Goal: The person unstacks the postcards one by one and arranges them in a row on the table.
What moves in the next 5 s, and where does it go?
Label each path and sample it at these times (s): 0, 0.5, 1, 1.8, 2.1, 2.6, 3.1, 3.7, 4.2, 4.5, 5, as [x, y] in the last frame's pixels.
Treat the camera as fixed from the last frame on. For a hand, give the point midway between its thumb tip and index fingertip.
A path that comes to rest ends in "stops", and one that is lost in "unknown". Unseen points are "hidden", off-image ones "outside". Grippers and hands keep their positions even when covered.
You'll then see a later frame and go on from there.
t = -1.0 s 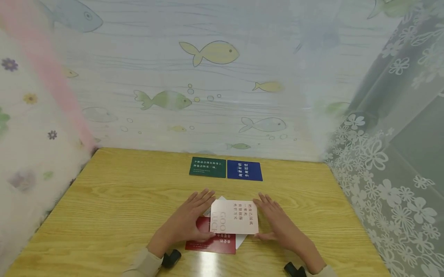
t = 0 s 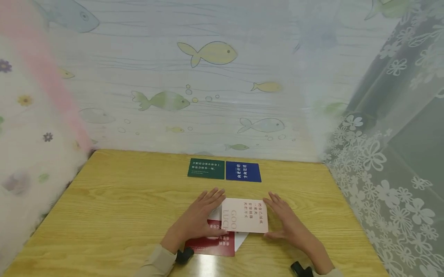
pale pink postcard: [244, 215] [250, 212] [258, 208] [268, 202] [270, 199] [271, 195] [276, 189] [278, 181] [279, 175] stops
left hand: [224, 214] [231, 210] [239, 207] [251, 198] [253, 195] [254, 192] [260, 187] [261, 179] unknown
right hand: [261, 216] [266, 214] [273, 210] [282, 205] [284, 202] [286, 197] [289, 191] [291, 183] [290, 176] stops

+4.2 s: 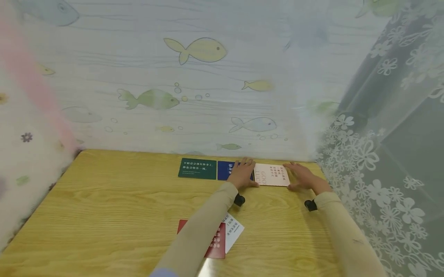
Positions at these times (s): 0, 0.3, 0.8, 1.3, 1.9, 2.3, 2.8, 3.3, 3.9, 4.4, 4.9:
right hand: [283, 176] [283, 175] [282, 174] [283, 176] [279, 172] [266, 183] [240, 212] [220, 236] [218, 242] [218, 244] [220, 245]

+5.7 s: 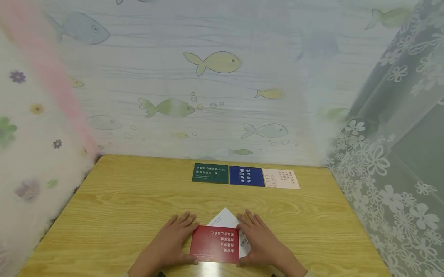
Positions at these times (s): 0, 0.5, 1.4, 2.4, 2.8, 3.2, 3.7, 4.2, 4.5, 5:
red postcard: [215, 244] [214, 245] [213, 234] [211, 222] [208, 218] [204, 213] [193, 208] [186, 206] [184, 204] [180, 195]
left hand: [198, 241] [198, 243] [197, 231] [192, 220] [188, 217] [182, 213] [172, 208] [167, 207] [164, 205] [160, 195]
right hand: [234, 248] [234, 246] [231, 235] [231, 222] [229, 218] [222, 213] [212, 206] [205, 203] [202, 201] [198, 192]

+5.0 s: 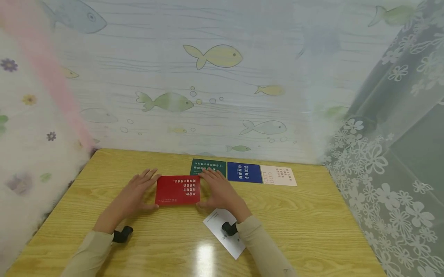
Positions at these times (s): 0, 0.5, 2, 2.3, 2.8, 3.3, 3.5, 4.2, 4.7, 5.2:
red postcard: [178, 191] [174, 183] [172, 168] stops
left hand: [158, 190] [155, 183] [155, 166] [154, 167] [153, 170] [154, 170] [154, 169] [193, 206] [211, 230] [208, 240]
right hand: [196, 188] [190, 181] [186, 168] [185, 167] [186, 169] [186, 170] [187, 169] [213, 199] [230, 235] [240, 233]

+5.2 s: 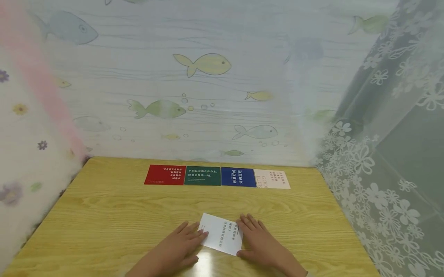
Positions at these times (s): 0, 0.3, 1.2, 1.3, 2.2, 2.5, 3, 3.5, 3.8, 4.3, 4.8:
white postcard: [221, 234] [218, 237] [217, 240] [217, 239] [217, 240] [216, 241] [217, 237] [218, 235] [222, 238] [227, 237] [237, 235]
left hand: [203, 245] [200, 245] [198, 236] [198, 236] [198, 234] [197, 236] [197, 233] [198, 232] [200, 235] [206, 235] [215, 234]
right hand: [234, 237] [237, 239] [235, 244] [235, 245] [236, 245] [235, 243] [234, 239] [236, 236] [239, 239] [245, 238] [254, 235]

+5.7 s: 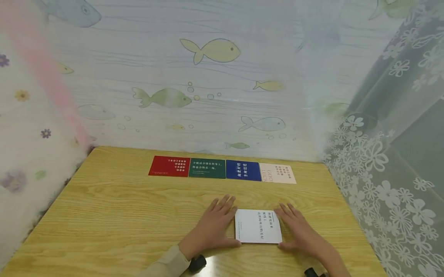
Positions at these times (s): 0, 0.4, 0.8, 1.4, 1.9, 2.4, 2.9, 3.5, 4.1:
white postcard: [258, 226] [264, 219] [269, 212] [282, 206] [294, 198] [301, 188] [307, 183] [311, 181] [313, 177]
left hand: [237, 224] [245, 217] [249, 211] [263, 204] [276, 196] [284, 186] [290, 182] [294, 181] [296, 177]
right hand: [274, 226] [280, 218] [283, 213] [296, 208] [306, 200] [312, 190] [318, 186] [321, 183] [324, 181]

